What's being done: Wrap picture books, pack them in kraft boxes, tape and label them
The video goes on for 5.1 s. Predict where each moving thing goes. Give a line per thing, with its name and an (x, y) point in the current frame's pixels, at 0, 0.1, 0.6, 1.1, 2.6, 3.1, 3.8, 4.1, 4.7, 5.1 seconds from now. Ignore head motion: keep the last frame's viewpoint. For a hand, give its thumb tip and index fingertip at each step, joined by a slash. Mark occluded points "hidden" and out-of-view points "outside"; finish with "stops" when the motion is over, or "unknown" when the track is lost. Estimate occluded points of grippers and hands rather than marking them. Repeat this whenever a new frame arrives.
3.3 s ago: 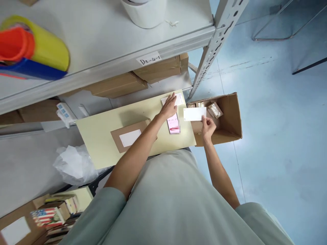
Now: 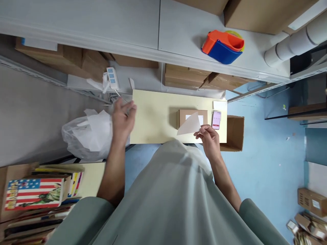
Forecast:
white shipping label: (190, 125) (193, 127) (217, 120) (215, 123) (206, 132) (199, 124) (193, 120) stops
left hand: (137, 106)/(129, 100) (162, 114)/(157, 108) (217, 128)/(207, 126) (214, 122)/(203, 123) (202, 126)/(193, 127) (192, 123)/(187, 124) (185, 120)/(183, 119) stops
right hand: (201, 128)/(200, 132) (204, 129)/(203, 133) (213, 133)/(212, 132) (225, 124)/(220, 125) (213, 135)/(213, 135) (210, 124)/(209, 128) (202, 119)/(202, 122) (202, 119)/(201, 122) (201, 122)/(201, 124) (195, 116)/(195, 117)

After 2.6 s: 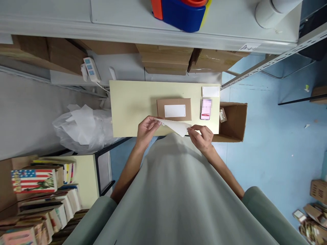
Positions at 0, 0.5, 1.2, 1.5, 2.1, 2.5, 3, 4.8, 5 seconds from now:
white shipping label: (175, 127) (174, 117) (175, 111) stops
left hand: (163, 121)/(159, 121) (165, 116)/(161, 117) (165, 112)/(162, 111) (165, 111)/(163, 111) (165, 111)/(163, 111) (165, 111)/(163, 111) (164, 111)/(164, 112) (164, 116)/(157, 112) (165, 115)/(156, 114)
right hand: (186, 129)/(187, 129) (185, 116)/(187, 120) (186, 110)/(185, 113) (186, 110)/(185, 113) (185, 113)/(185, 115) (178, 107)/(178, 108) (165, 111)/(170, 113) (185, 114)/(188, 119) (188, 114)/(190, 114)

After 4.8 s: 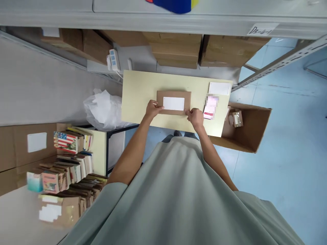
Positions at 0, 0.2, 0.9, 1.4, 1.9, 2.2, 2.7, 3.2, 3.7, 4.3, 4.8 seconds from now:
white shipping label: (174, 103) (174, 103) (185, 121) (193, 137) (258, 150) (263, 147) (244, 128) (228, 113) (229, 112) (228, 113) (234, 116)
flat kraft box: (174, 103) (174, 103) (177, 138) (189, 148) (256, 159) (259, 152) (241, 128) (225, 112) (225, 110) (223, 109) (229, 112)
small taped kraft box: (237, 119) (237, 119) (237, 119) (237, 119) (237, 119) (237, 119) (237, 119) (237, 119) (236, 115) (233, 110) (246, 111)
left hand: (164, 108)/(158, 104) (165, 108)/(157, 105) (166, 135)/(167, 131) (174, 145)/(174, 140) (242, 157)/(243, 150) (248, 150)/(249, 143) (237, 125)/(238, 119) (226, 109)/(226, 104) (229, 116)/(223, 108) (226, 118)/(221, 108) (232, 120)/(228, 110)
right hand: (184, 109)/(187, 115) (187, 110)/(191, 111) (192, 144)/(194, 136) (206, 154)/(205, 146) (262, 169)/(255, 163) (263, 162)/(255, 158) (239, 135)/(234, 136) (222, 120)/(219, 119) (235, 118)/(238, 119) (227, 115)/(234, 114) (234, 122)/(231, 123)

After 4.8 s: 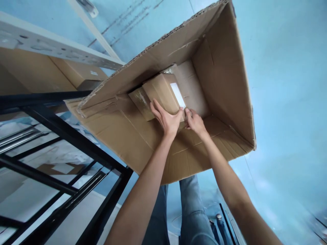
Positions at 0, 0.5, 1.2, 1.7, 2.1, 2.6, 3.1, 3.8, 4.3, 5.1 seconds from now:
flat kraft box: (165, 95) (191, 74) (190, 80) (190, 80) hidden hidden hidden hidden hidden hidden
left hand: (180, 108)/(153, 96) (198, 92)/(187, 85) (174, 187)/(172, 174) unknown

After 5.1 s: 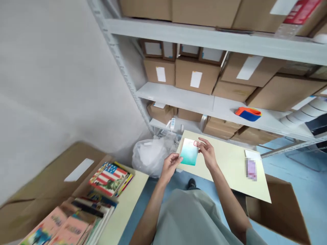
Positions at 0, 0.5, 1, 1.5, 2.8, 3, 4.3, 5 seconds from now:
small teal and white book: (190, 152) (218, 134) (221, 135) (222, 135) (223, 136) (222, 135) (207, 140) (194, 147)
left hand: (182, 157)/(181, 158) (216, 141)/(213, 139) (214, 136)/(210, 133) (215, 136)/(211, 134) (218, 131)/(212, 136) (216, 131)/(214, 133) (207, 147)/(206, 144) (188, 151)/(188, 148)
right hand: (197, 142)/(198, 139) (216, 137)/(215, 135) (228, 136)/(221, 136) (229, 135)/(225, 131) (232, 135)/(223, 138) (233, 135)/(224, 138) (206, 147)/(205, 144) (197, 150)/(198, 150)

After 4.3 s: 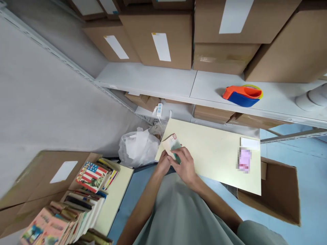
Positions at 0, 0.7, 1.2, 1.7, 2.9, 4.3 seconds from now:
small teal and white book: (173, 146) (173, 143) (166, 129) (161, 129) (170, 130) (171, 128)
white foam wrapping sheet: hidden (140, 143) (140, 143) hidden (137, 137) (189, 141)
left hand: (176, 152)/(178, 146) (168, 147)/(169, 143) (163, 139)/(166, 133) unknown
right hand: (170, 156)/(169, 152) (177, 146)/(179, 146) (173, 137)/(175, 136) (156, 144)/(159, 145) (168, 140)/(170, 137) (199, 149)/(202, 148)

